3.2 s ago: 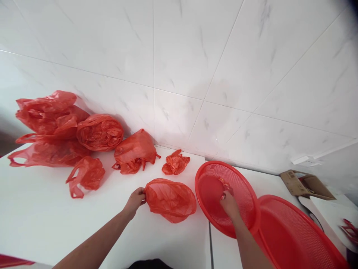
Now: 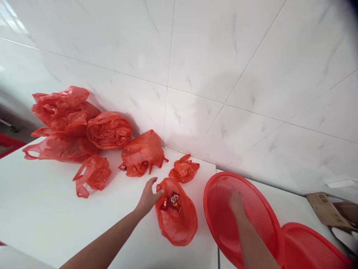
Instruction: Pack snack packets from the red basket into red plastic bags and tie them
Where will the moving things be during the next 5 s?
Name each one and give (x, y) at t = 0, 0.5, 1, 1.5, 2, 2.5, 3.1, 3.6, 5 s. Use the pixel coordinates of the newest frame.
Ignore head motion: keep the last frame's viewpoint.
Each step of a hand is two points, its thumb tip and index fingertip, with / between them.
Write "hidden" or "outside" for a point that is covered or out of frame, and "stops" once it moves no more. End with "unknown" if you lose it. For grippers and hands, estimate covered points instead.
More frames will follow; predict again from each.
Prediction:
red plastic mesh basket: (242, 220) (242, 220) (242, 220) (243, 224) (255, 224) stops
red plastic bag: (176, 213) (177, 213) (173, 213) (175, 212) (174, 212) (184, 201) (186, 204) (180, 210) (181, 217)
dark red snack packets: (174, 200) (174, 200) (174, 200) (174, 200) (171, 199) (175, 194) (177, 199) (177, 211) hidden
red and gold wrapped candies: (178, 207) (178, 207) (178, 207) (178, 207) (172, 210) (183, 202) (186, 210) hidden hidden
left hand: (162, 189)/(159, 179) (165, 205)/(173, 192) (159, 198)/(167, 181) (159, 190)/(161, 183) (164, 187)/(163, 184) (160, 190)/(162, 181) (153, 188)/(163, 175) (169, 180)/(174, 169) (180, 205)/(189, 197)

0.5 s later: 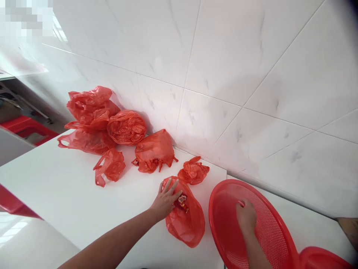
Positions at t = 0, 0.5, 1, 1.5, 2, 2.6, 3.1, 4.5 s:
red plastic mesh basket: (252, 229) (252, 229) (256, 237) (270, 240) stops
red plastic bag: (185, 214) (181, 213) (183, 212) (182, 212) (193, 203) (196, 206) (190, 211) (190, 218)
dark red snack packets: (182, 200) (182, 200) (182, 200) (180, 199) (185, 195) (187, 200) (187, 211) hidden
red and gold wrapped candies: (185, 208) (185, 208) (185, 208) (180, 210) (193, 203) (196, 212) hidden hidden
left hand: (173, 203)/(182, 192) (168, 197)/(176, 180) (169, 188)/(170, 182) (173, 186)/(173, 183) (171, 188)/(172, 180) (164, 185)/(174, 174) (180, 180)/(186, 170) (189, 206)/(199, 199)
right hand: (240, 203)/(237, 199) (186, 212)/(186, 199) (203, 235)/(212, 220) (195, 226)/(195, 225) (224, 221)/(223, 218) (225, 224)/(226, 224) (233, 200)/(225, 202) (199, 189)/(197, 198)

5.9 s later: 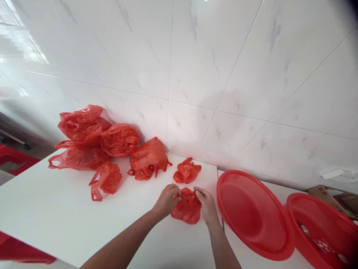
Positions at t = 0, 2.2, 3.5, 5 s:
red plastic bag: (187, 206) (75, 214) (77, 201) (77, 201)
red plastic bag: (106, 179) (106, 179) (172, 216) (190, 217)
left hand: (178, 198)/(180, 198) (79, 216)/(80, 216) (173, 245)/(180, 235) (174, 215)/(181, 200)

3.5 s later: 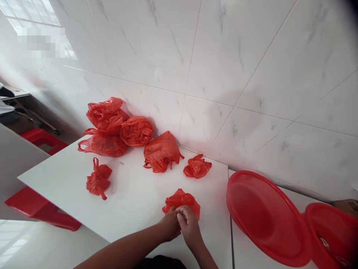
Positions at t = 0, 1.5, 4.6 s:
red plastic mesh basket: (335, 235) (335, 235) (251, 228)
red plastic bag: (182, 205) (199, 208) (177, 202)
red and white snack packets: (351, 259) (351, 259) (236, 202)
left hand: (181, 231)/(188, 224) (185, 204)/(191, 192) (168, 188)/(162, 193)
right hand: (181, 213)/(177, 212) (196, 215)/(191, 205) (283, 266)/(278, 260)

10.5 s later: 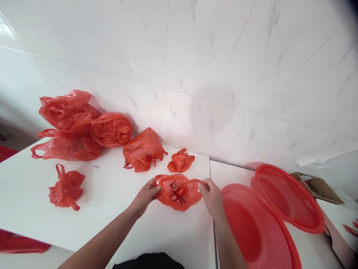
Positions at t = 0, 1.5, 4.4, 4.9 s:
red plastic bag: (178, 192) (175, 219) (175, 210) (174, 210)
left hand: (162, 185)/(164, 179) (175, 204)/(177, 200) (173, 214)/(176, 215) (174, 214)/(175, 212)
right hand: (199, 182)/(201, 188) (179, 197)/(181, 213) unknown

